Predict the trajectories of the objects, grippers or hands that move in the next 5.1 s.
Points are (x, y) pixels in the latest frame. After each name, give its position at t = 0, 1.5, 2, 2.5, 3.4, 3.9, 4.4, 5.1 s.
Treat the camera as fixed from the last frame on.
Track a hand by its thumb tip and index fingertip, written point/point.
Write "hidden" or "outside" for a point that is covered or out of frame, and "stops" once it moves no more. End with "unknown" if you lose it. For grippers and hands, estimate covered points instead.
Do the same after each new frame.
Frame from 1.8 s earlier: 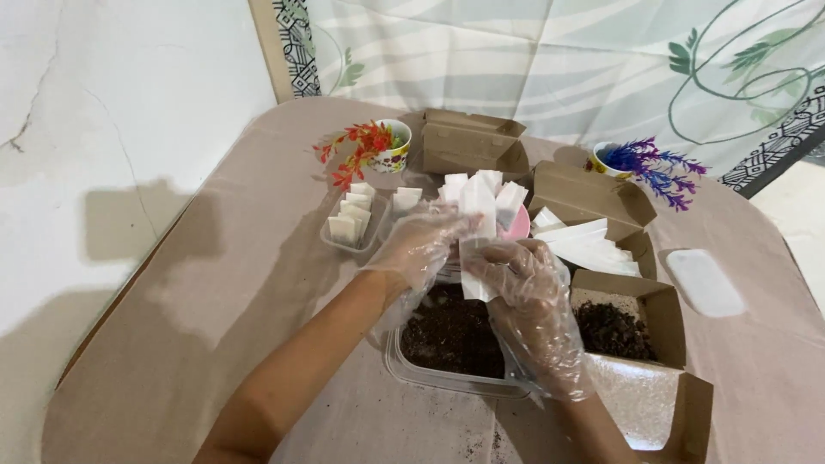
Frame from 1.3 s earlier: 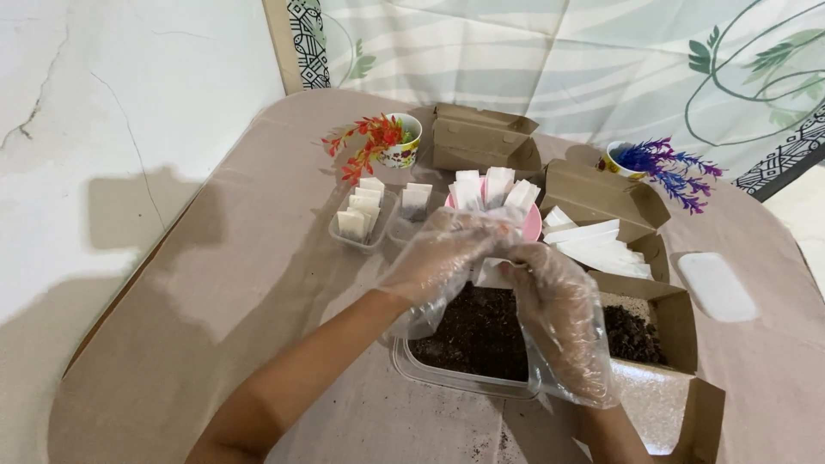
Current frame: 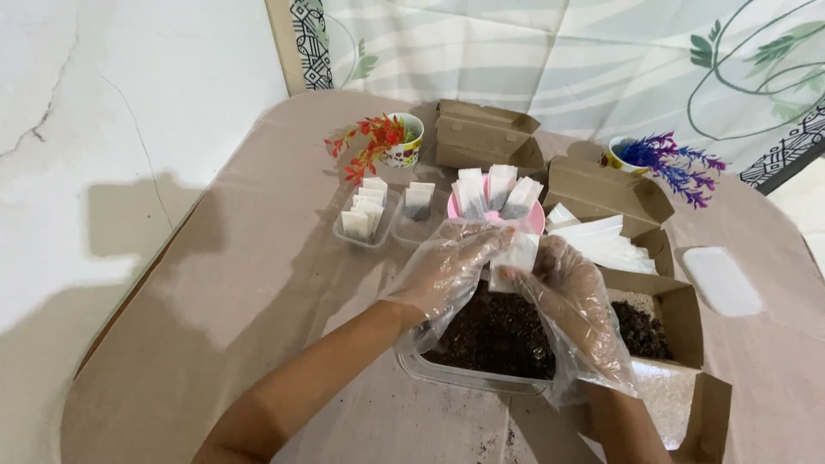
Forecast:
white paper tea bag: (514, 262) (523, 254) (522, 249) (522, 255) (525, 252) (525, 249) stops
left hand: (486, 262)/(490, 232) (517, 256)/(512, 255) (518, 257)/(516, 260) (528, 255)/(529, 247) (528, 256)/(533, 245) (529, 256)/(532, 267) (513, 249)/(523, 256) (497, 264)/(515, 246)
right hand: (504, 271)/(511, 247) (517, 267)/(520, 261) (517, 256)/(519, 253) (519, 253)/(520, 250) stops

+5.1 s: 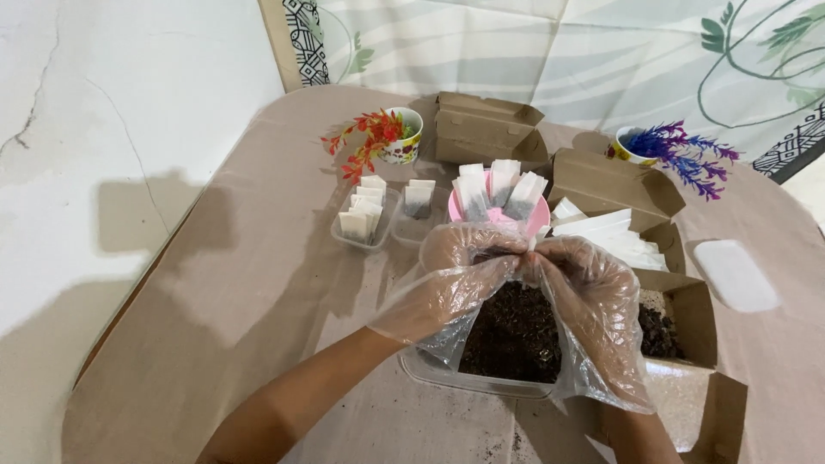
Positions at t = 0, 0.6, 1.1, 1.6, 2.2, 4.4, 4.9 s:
left hand: (499, 268)/(518, 248) (522, 259)/(525, 246) (457, 243)/(518, 258) (492, 236)/(526, 247) (436, 247)/(475, 274) (485, 222)/(500, 215) (494, 258)/(504, 257)
right hand: (529, 258)/(529, 254) (525, 261)/(529, 261) (533, 259)/(530, 258) (534, 252)/(529, 263) (521, 259)/(524, 257) (501, 265)/(517, 257) (536, 258)/(531, 256)

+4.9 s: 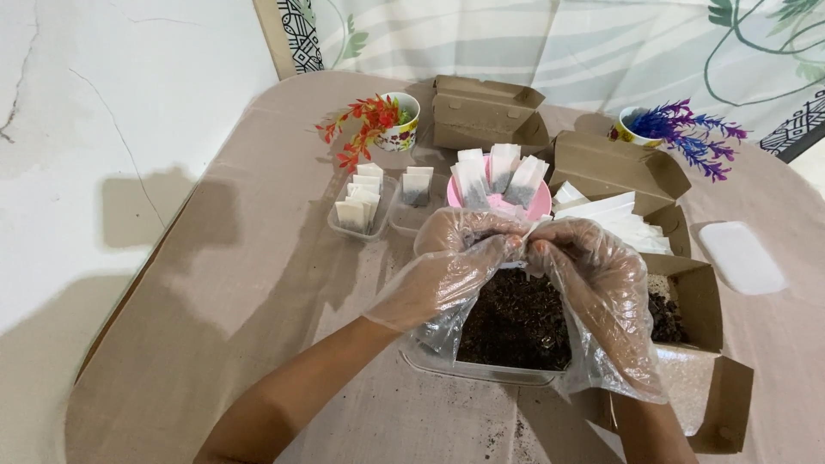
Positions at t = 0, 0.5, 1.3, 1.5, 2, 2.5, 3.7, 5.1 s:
white paper tea bag: (527, 237) (535, 232) (536, 236) (532, 235) (528, 240) (532, 239) (516, 248) (504, 271)
left hand: (496, 245)/(506, 244) (524, 244)/(537, 248) (537, 246)/(532, 248) (537, 252)/(530, 252) (493, 235)/(505, 222) (487, 224)/(498, 212) (497, 260)/(499, 255) (508, 247)/(515, 232)
right hand: (539, 244)/(534, 243) (529, 250)/(533, 244) (526, 250)/(531, 241) (528, 247)/(526, 250) (532, 249)/(529, 260) (539, 249)/(533, 252) (529, 255)/(526, 256) (527, 247)/(532, 239)

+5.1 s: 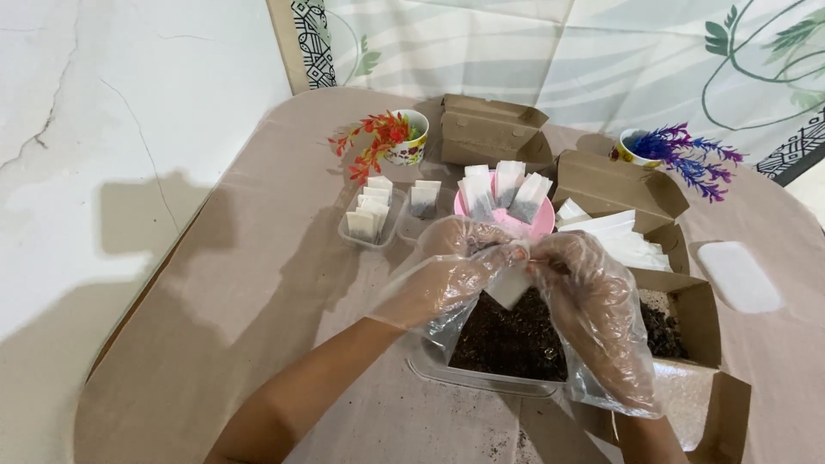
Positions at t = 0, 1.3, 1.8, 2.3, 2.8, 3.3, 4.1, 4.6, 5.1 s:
white paper tea bag: (512, 280) (547, 228) (546, 235) (542, 232) (518, 202) (523, 210) (519, 206) (519, 234) (518, 264)
left hand: (516, 257)/(523, 243) (505, 236)/(505, 224) (508, 237)/(518, 231) (483, 235)/(497, 228) (480, 209)/(488, 199) (481, 220)/(478, 209) (487, 217)/(490, 207) (490, 237)/(496, 233) (482, 263)/(494, 257)
right hand: (534, 257)/(539, 250) (548, 242)/(561, 245) (531, 259)/(538, 240) (527, 250)/(546, 243) (526, 291)/(508, 273) (473, 351)/(469, 316) (493, 313)/(481, 302) (552, 257)/(544, 242) (540, 256)/(534, 238)

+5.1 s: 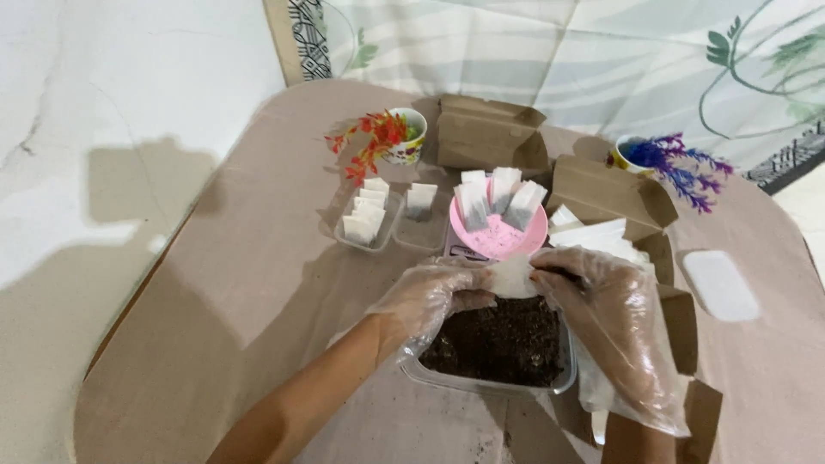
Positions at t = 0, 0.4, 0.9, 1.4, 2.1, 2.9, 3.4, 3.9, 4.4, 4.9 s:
white paper tea bag: (513, 277) (510, 278) (512, 278) (489, 249) (497, 264) (507, 269) (510, 265) (514, 262) (511, 278) (510, 291)
left hand: (478, 275)/(490, 268) (480, 276)/(489, 270) (482, 277)/(492, 271) (466, 253)/(465, 252) (475, 259)/(474, 257) (479, 270)/(484, 265) (491, 281)/(500, 275) (496, 285)/(495, 284) (500, 298)/(511, 293) (480, 267)/(488, 266)
right hand: (535, 278)/(530, 260) (538, 278)/(527, 267) (547, 280)/(534, 272) (469, 338)/(467, 327) (515, 298)/(512, 288) (542, 290)/(536, 284) (523, 286)/(530, 280) (507, 279)/(521, 273) (519, 273)/(523, 273) (524, 280)/(518, 277)

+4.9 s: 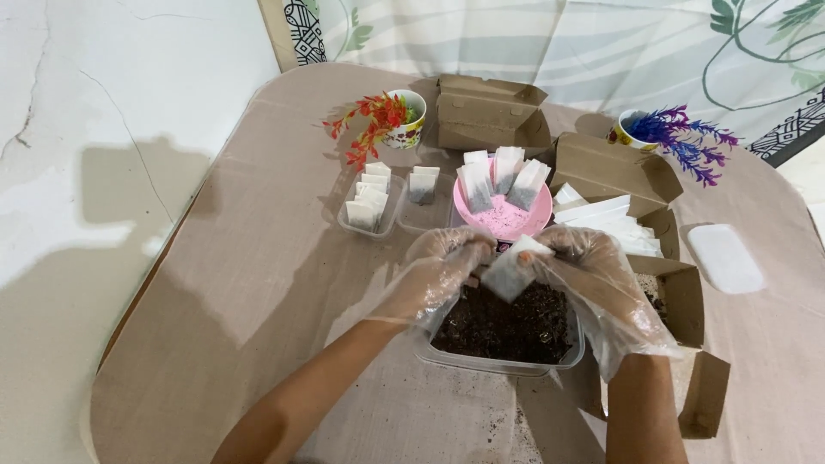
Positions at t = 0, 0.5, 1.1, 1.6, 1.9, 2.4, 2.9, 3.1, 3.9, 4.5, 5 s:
white paper tea bag: (514, 269) (509, 280) (491, 271) (505, 262) (505, 261) (497, 274) (502, 257) (522, 235) (477, 185) stops
left hand: (484, 248)/(492, 247) (512, 282)/(509, 275) (493, 239)/(483, 248) (494, 258)/(493, 252) (504, 259)/(495, 236) (484, 272)/(496, 262) (483, 279)/(486, 282) (484, 278)/(491, 267) (479, 263)/(469, 280) (483, 250)/(472, 281) (484, 248)/(445, 267)
right hand: (528, 258)/(522, 255) (515, 277)/(506, 277) (501, 297)/(496, 279) (496, 285)/(495, 261) (499, 272)/(495, 272) (500, 297)/(504, 290) (494, 268)/(492, 268) (530, 235)/(520, 234) (482, 199)/(498, 199) (479, 213)/(491, 193) (485, 210)/(494, 193)

